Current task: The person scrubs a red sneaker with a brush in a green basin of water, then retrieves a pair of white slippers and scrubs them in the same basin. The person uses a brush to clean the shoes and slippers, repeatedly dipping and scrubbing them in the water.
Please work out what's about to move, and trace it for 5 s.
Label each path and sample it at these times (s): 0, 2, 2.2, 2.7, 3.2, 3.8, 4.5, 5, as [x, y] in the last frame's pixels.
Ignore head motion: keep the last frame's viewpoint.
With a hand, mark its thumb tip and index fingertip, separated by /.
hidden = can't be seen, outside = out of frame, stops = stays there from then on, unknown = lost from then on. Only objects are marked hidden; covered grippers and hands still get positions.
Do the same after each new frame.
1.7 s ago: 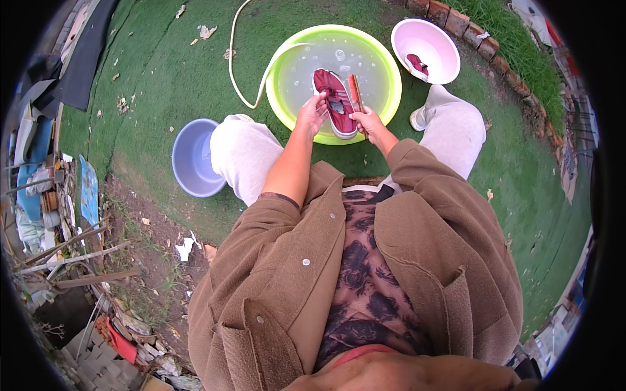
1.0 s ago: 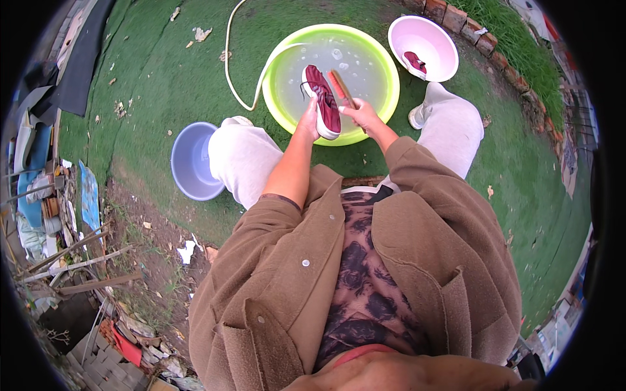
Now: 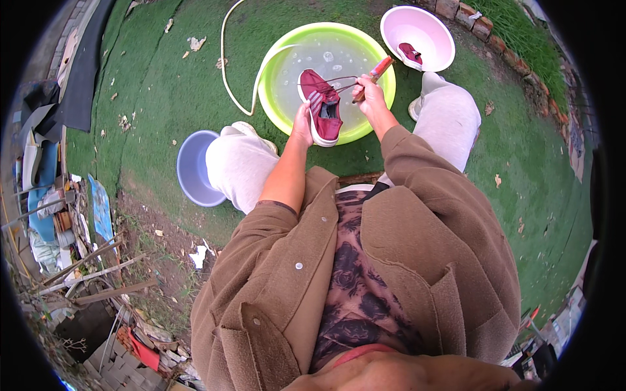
red sneaker with white sole: [321, 106] [326, 107] [332, 112] [331, 111] [335, 109] [326, 101] stops
wooden scrub brush: [375, 75] [348, 86] [333, 90] [330, 86] [330, 84] [317, 71] [325, 77] [328, 93]
left hand: [308, 101]/[324, 98] [316, 101]/[330, 100] [320, 106]/[333, 105] [322, 103]/[337, 102] [322, 102]/[339, 99] [310, 98]/[331, 95] [312, 96]/[333, 92] [309, 98]/[328, 94]
right hand: [358, 78]/[363, 76] [344, 98]/[353, 98] [339, 98]/[344, 88] [335, 88]/[335, 82] [335, 87]/[334, 80] [327, 77]/[324, 69] [334, 82]/[331, 74] [339, 94]/[336, 87]

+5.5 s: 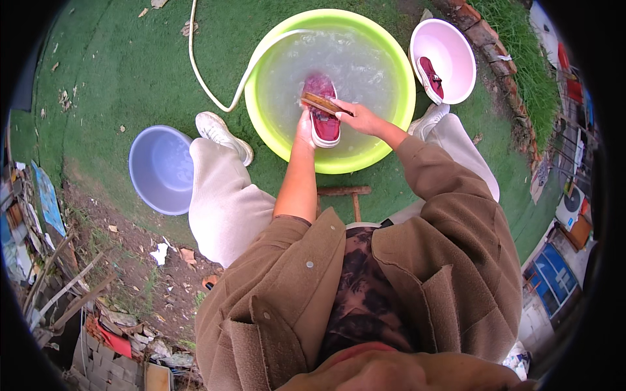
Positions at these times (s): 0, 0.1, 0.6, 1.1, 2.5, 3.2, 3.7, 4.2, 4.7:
red sneaker with white sole: [322, 111] [325, 113] [330, 93] [321, 95] [317, 95] [319, 95] [322, 90] [323, 90] [339, 92]
wooden scrub brush: [322, 104] [322, 94] [343, 65] [318, 102] [328, 88] [323, 90] [339, 69] [332, 73] [351, 69]
left hand: [304, 102]/[325, 98] [308, 101]/[329, 98] [310, 103]/[326, 96] [295, 97]/[311, 91] [294, 96]/[310, 89] [296, 98]/[314, 90] [295, 95]/[313, 88] [298, 96]/[316, 88] [324, 100]/[320, 94]
right hand: [338, 110]/[332, 97] [338, 103]/[334, 91] [348, 78]/[352, 65] [334, 112]/[334, 97] [332, 103]/[335, 89] [330, 106]/[332, 89] [345, 85]/[349, 70] [337, 84]/[342, 70] [346, 88]/[364, 74]

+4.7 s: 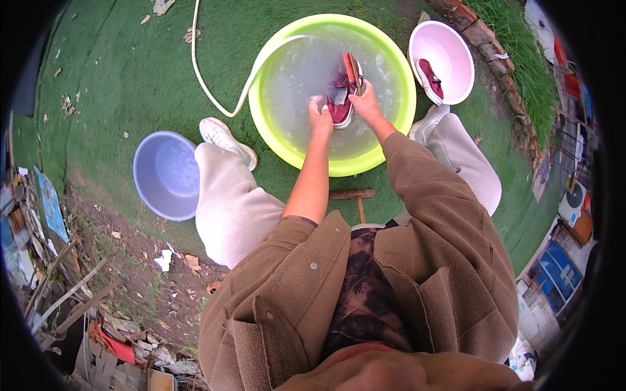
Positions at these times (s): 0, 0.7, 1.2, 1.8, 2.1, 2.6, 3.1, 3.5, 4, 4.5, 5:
red sneaker with white sole: [341, 96] [335, 97] [335, 105] [331, 102] [325, 100] [326, 100] [328, 100] [327, 111] [324, 116] [311, 108] [305, 118]
wooden scrub brush: [352, 73] [351, 74] [348, 81] [347, 88] [336, 116] [338, 109] [364, 102] [336, 101] [325, 98] [314, 124] [311, 114]
left hand: [326, 105]/[322, 99] [330, 106]/[323, 109] [328, 108]/[329, 105] [320, 100]/[329, 97] [310, 99]/[325, 97] [304, 105]/[324, 99] [321, 102]/[329, 99] [320, 109]/[325, 107] [315, 112]/[327, 109] [290, 117]/[302, 113] [286, 112]/[303, 106]
right hand: [348, 92]/[365, 77] [345, 94]/[357, 82] [350, 92]/[359, 81] [346, 99]/[354, 87] [344, 125]/[350, 112] [344, 120]/[351, 107] [365, 112]/[372, 100] [346, 114]/[347, 103] [334, 115]/[334, 101] [331, 134]/[328, 118] [327, 125]/[328, 110]

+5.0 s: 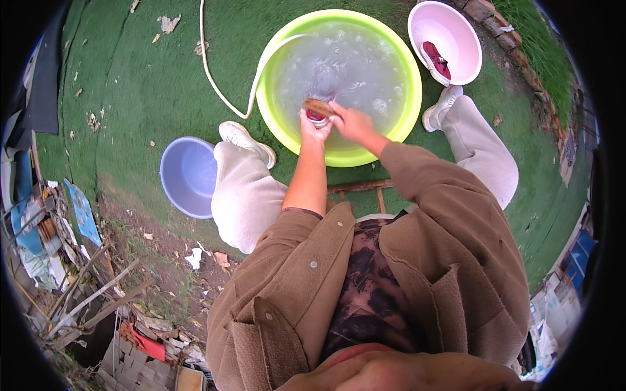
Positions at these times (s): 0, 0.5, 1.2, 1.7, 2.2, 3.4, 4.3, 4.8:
red sneaker with white sole: [318, 113] [326, 104] [331, 101] [337, 100] [334, 92] [341, 114] [332, 104] [338, 103]
wooden scrub brush: [320, 109] [339, 96] [345, 100] [337, 75] [339, 75] [336, 90] [330, 95] [337, 78]
left hand: [299, 109]/[315, 102] [306, 105]/[321, 100] [317, 99]/[326, 98] [335, 109]/[331, 96] [330, 104]/[331, 95] [321, 97]/[340, 95] [314, 95]/[332, 91] [319, 93]/[336, 90]
right hand: [335, 117]/[336, 103] [339, 102]/[344, 92] [352, 108]/[354, 95] [341, 82]/[345, 72] [345, 85]/[349, 72] [346, 101]/[347, 88] [341, 103]/[343, 91] [347, 99]/[352, 90]

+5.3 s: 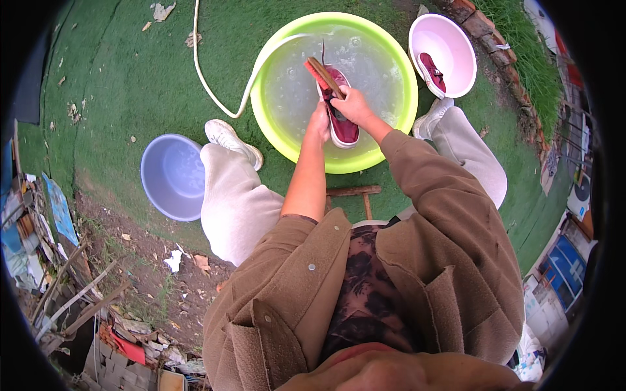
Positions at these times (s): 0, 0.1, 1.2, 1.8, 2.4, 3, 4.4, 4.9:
red sneaker with white sole: [339, 110] [336, 110] [333, 119] [331, 119] [336, 121] [327, 119] [327, 124] [329, 133]
wooden scrub brush: [324, 76] [324, 83] [330, 97] [340, 120] [346, 104] [332, 102] [324, 111] [340, 101]
left hand: [320, 95]/[336, 94] [316, 94]/[335, 93] [314, 96]/[327, 102] [310, 97]/[322, 107] [324, 99]/[324, 104] [312, 96]/[329, 100] [309, 105]/[325, 111] [324, 127]/[334, 125]
right hand: [334, 100]/[338, 99] [332, 105]/[335, 101] [341, 106]/[345, 93] [350, 130]/[353, 117] [352, 115]/[357, 102] [339, 112]/[341, 104] [321, 132]/[323, 122] [340, 117]/[342, 104]

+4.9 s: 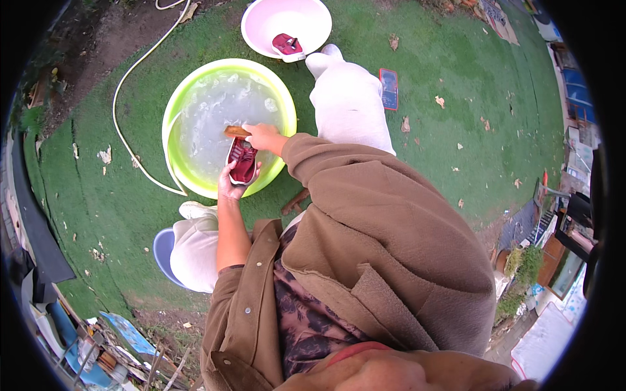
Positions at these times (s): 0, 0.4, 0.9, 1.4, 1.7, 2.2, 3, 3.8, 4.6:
red sneaker with white sole: [242, 161] [237, 160] [246, 156] [244, 153] [249, 152] [235, 153] [237, 157] [231, 157] [226, 152]
wooden scrub brush: [238, 132] [232, 144] [243, 130] [230, 145] [242, 127] [228, 153] [231, 137] [226, 155] [229, 156]
left hand: [231, 161]/[243, 152] [219, 161]/[238, 150] [226, 155]/[243, 146] [227, 154]/[241, 141] [231, 152]/[247, 140] [223, 157]/[234, 142] [224, 162]/[235, 146] [214, 169]/[227, 153] [218, 158]/[226, 146]
right hand: [245, 143]/[242, 132] [241, 149]/[243, 145] [247, 139]/[250, 134] [242, 150]/[243, 141] [246, 138]/[250, 132] [240, 151]/[242, 143] [243, 157]/[242, 145] [238, 160]/[237, 150] [241, 161]/[243, 154]

